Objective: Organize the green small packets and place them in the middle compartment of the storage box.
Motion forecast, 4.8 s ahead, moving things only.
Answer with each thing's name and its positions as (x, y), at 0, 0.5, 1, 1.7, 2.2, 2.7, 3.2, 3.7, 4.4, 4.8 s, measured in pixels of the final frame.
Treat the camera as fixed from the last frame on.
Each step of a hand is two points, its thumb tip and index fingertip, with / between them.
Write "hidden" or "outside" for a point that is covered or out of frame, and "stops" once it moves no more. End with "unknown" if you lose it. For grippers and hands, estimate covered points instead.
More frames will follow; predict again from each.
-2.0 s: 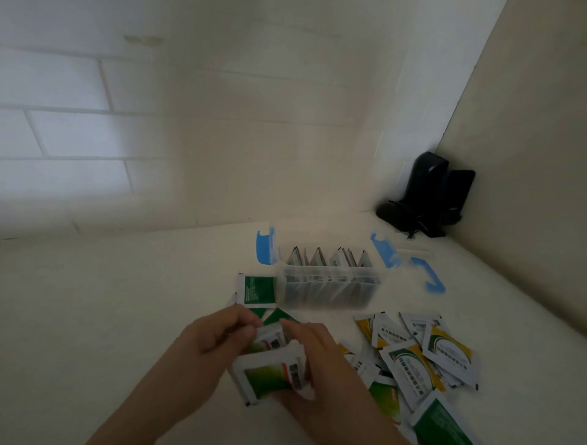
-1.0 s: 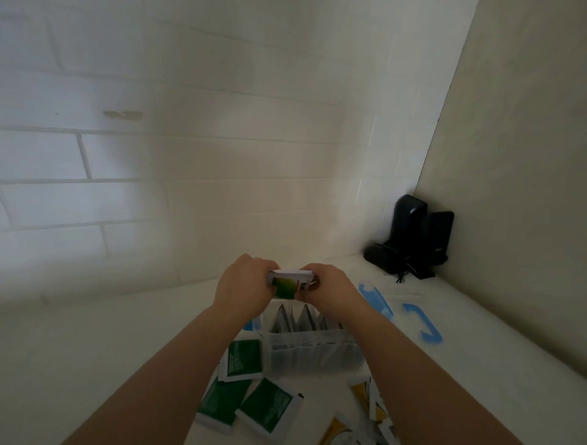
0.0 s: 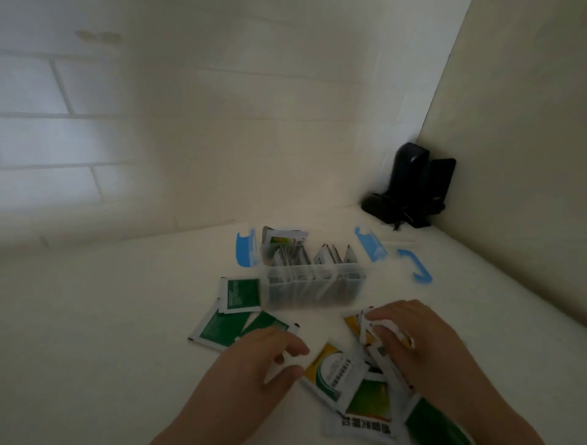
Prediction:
small yellow-and-white packet: (335, 376) (335, 376) (335, 376) (335, 376) (335, 376) (350, 356) (336, 342) (328, 333) (325, 214) (308, 229)
small yellow-and-white packet: (390, 367) (388, 352) (389, 336) (327, 339) (319, 329) (317, 326) (347, 313) hidden hidden hidden
left hand: (311, 359)/(317, 353) (363, 336)/(363, 314) (365, 335)/(371, 328) (301, 311)/(323, 311) (313, 316)/(328, 301) (303, 312)/(323, 308) (341, 334)/(345, 325) (339, 335)/(338, 313) (294, 202)/(304, 200) (284, 253)/(298, 267)
right hand: (368, 316)/(360, 323) (357, 357)/(358, 316) (385, 306)/(386, 302) (380, 320)/(370, 310) (351, 352)/(334, 331) (356, 354)/(341, 347) (371, 317)/(353, 314) (329, 345)/(324, 327) (324, 204)/(330, 213) (307, 215)/(310, 220)

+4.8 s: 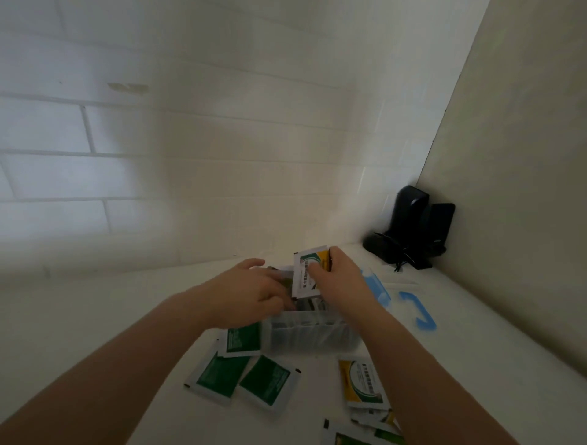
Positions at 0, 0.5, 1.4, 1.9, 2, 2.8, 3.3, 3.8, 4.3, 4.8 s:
small green-backed packet: (269, 382) (269, 382) (269, 382) (269, 386) (264, 387) (319, 403) (317, 375) (286, 416) (291, 411) (296, 404)
small green-backed packet: (219, 374) (219, 374) (219, 374) (231, 383) (229, 383) (259, 370) (260, 392) (247, 414) (285, 377) (302, 364)
small green-backed packet: (241, 339) (241, 339) (241, 339) (241, 339) (241, 339) (241, 339) (241, 339) (241, 339) (231, 359) (248, 383)
small yellow-and-white packet: (312, 272) (291, 287) (278, 298) stops
left hand: (288, 296)/(301, 309) (280, 293)/(273, 312) (282, 327)/(275, 300) (257, 437)/(265, 351) outside/(261, 351) (259, 372)/(257, 382) (256, 377)/(259, 354) (269, 383)/(272, 345) (235, 345)/(237, 335) (254, 395)/(260, 356)
right hand: (311, 257)/(314, 262) (288, 284)/(298, 289) (276, 263)/(280, 255) (256, 432)/(274, 362) (259, 420)/(262, 384) (320, 362)/(312, 370) (310, 379)/(320, 359) (292, 389)/(293, 344) (289, 395)/(293, 383) (295, 389)/(298, 377)

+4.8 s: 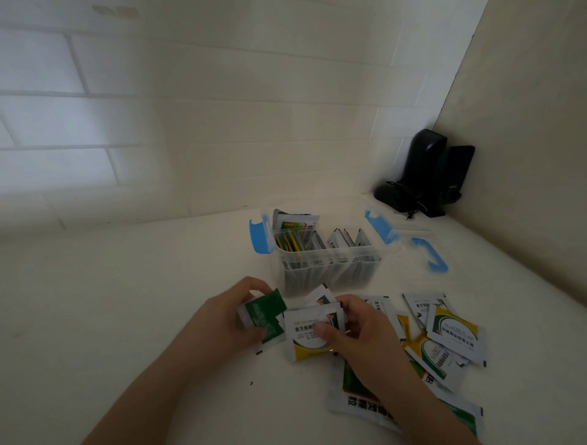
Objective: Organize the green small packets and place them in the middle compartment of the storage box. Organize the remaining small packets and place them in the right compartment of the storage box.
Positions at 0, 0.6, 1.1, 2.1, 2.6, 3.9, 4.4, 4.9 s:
large green-and-white packet: (356, 389) (356, 389) (356, 389) (356, 389) (356, 389) (356, 389) (387, 394) (345, 331)
small green-backed packet: (314, 332) (322, 333) (308, 328) (351, 254) (349, 213) (314, 244) hidden hidden
small green-backed packet: (266, 317) (280, 323) hidden hidden hidden hidden hidden hidden
left hand: (272, 327)/(276, 293) (283, 331)/(285, 331) (299, 330)/(314, 308) (349, 257)/(345, 249) (316, 230)/(331, 242) (313, 221)/(324, 238) (394, 430)/(401, 367) (361, 346)/(339, 315)
right hand: (311, 321)/(314, 310) (326, 327)/(312, 306) (308, 320)/(320, 315) (340, 247)/(340, 240) (344, 207)/(343, 206) (319, 222)/(317, 212) (405, 358)/(396, 336) (446, 300)/(443, 295)

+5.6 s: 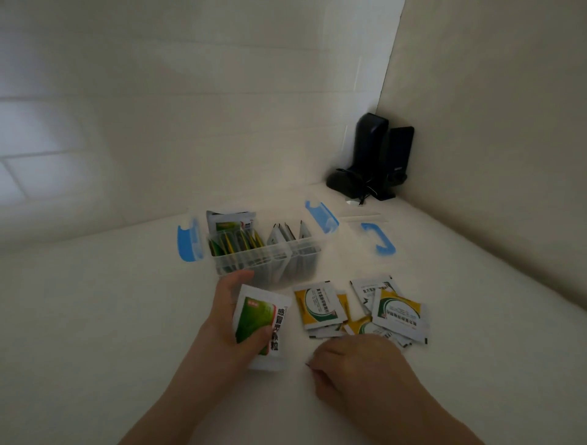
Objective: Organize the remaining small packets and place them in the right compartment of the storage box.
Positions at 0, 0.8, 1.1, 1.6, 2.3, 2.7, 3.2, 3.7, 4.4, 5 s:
large green-and-white packet: (260, 326) (293, 321) (292, 229) (277, 199) (281, 200) (282, 217) stops
large green-and-white packet: (314, 361) hidden hidden hidden hidden hidden (236, 225) stops
small yellow-and-white packet: (319, 305) (319, 305) (319, 305) (319, 305) (319, 305) (319, 305) (319, 305) (299, 330) (287, 341) (286, 319)
small yellow-and-white packet: (334, 325) (334, 325) (334, 325) (334, 325) (334, 325) (334, 325) (334, 325) (334, 325) (317, 313) (319, 322)
left hand: (270, 328)/(260, 278) (277, 305)/(289, 299) (277, 228)/(269, 176) (258, 190)/(265, 186) (265, 190)/(271, 188) (271, 189)/(286, 180) (337, 345)/(340, 305) (319, 353)/(306, 297) (278, 316)/(282, 303) (298, 307)/(307, 302)
right hand: (312, 369)/(315, 386) (305, 347)/(320, 278) (306, 236)/(304, 215) (284, 196)/(296, 189) (292, 200)/(291, 188) (304, 184)/(301, 170) (348, 301)/(346, 281) (304, 356)/(301, 361) (331, 319)/(321, 286) (325, 312)/(338, 313)

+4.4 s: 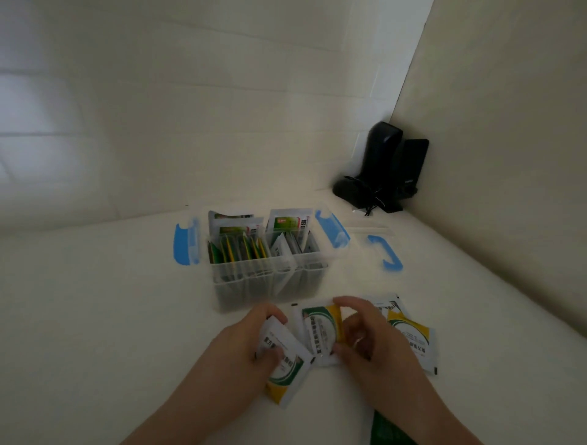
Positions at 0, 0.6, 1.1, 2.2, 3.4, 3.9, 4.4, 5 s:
small yellow-and-white packet: (285, 360) (287, 336) hidden hidden hidden hidden hidden hidden
small yellow-and-white packet: (320, 332) (323, 344) (302, 323) (300, 343) hidden hidden hidden hidden
small yellow-and-white packet: (377, 361) (377, 361) (377, 361) (340, 331) (323, 310) (331, 184) (303, 219) (286, 242)
left hand: (278, 333)/(284, 319) (303, 327)/(313, 322) (288, 327)/(306, 313) (333, 344)/(338, 330) (312, 313)/(310, 304) (281, 210)/(302, 210) (254, 247)/(281, 256) (248, 237)/(279, 247)
right hand: (335, 340)/(328, 304) (330, 332)/(346, 335) (363, 327)/(366, 321) (351, 314)/(357, 333) (320, 375)/(318, 301) (324, 178)/(325, 183) (296, 214)/(300, 216) (267, 223)/(288, 236)

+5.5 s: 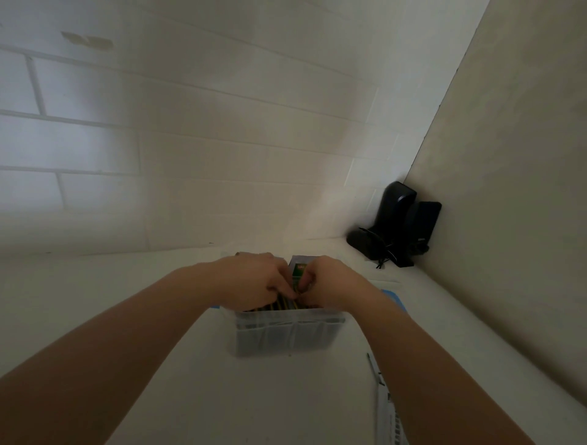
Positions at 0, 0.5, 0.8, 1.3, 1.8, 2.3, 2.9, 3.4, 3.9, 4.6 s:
small green-backed packet: outside outside outside (374, 417) (344, 391) (360, 394) hidden hidden hidden hidden
small yellow-and-white packet: (389, 420) (389, 420) (389, 420) (398, 427) (406, 410) (372, 404) (345, 384) (346, 381) hidden hidden
small yellow-and-white packet: (415, 397) (415, 397) (415, 397) (415, 397) (415, 397) (412, 405) (408, 413) (398, 406) (346, 384) (335, 378)
small yellow-and-white packet: (396, 369) (396, 369) (396, 369) (396, 369) (396, 369) (396, 369) (396, 369) (396, 369) (394, 378) (358, 392)
left hand: (275, 286)/(302, 296) (377, 419)/(409, 420) outside (338, 375)/(361, 363) (312, 375)/(337, 365) (381, 426)/(371, 392) (339, 387)/(356, 349) (353, 384)/(371, 379) (333, 377)/(348, 357) (363, 391)/(369, 360)
right hand: (296, 294)/(300, 284) (383, 390)/(371, 376) (412, 388)/(410, 381) (382, 428)/(376, 376) (400, 405)/(394, 390) (368, 387)/(374, 371) (388, 413)/(393, 359) (411, 406)/(421, 386) (374, 399)/(385, 371) (357, 409)/(347, 395)

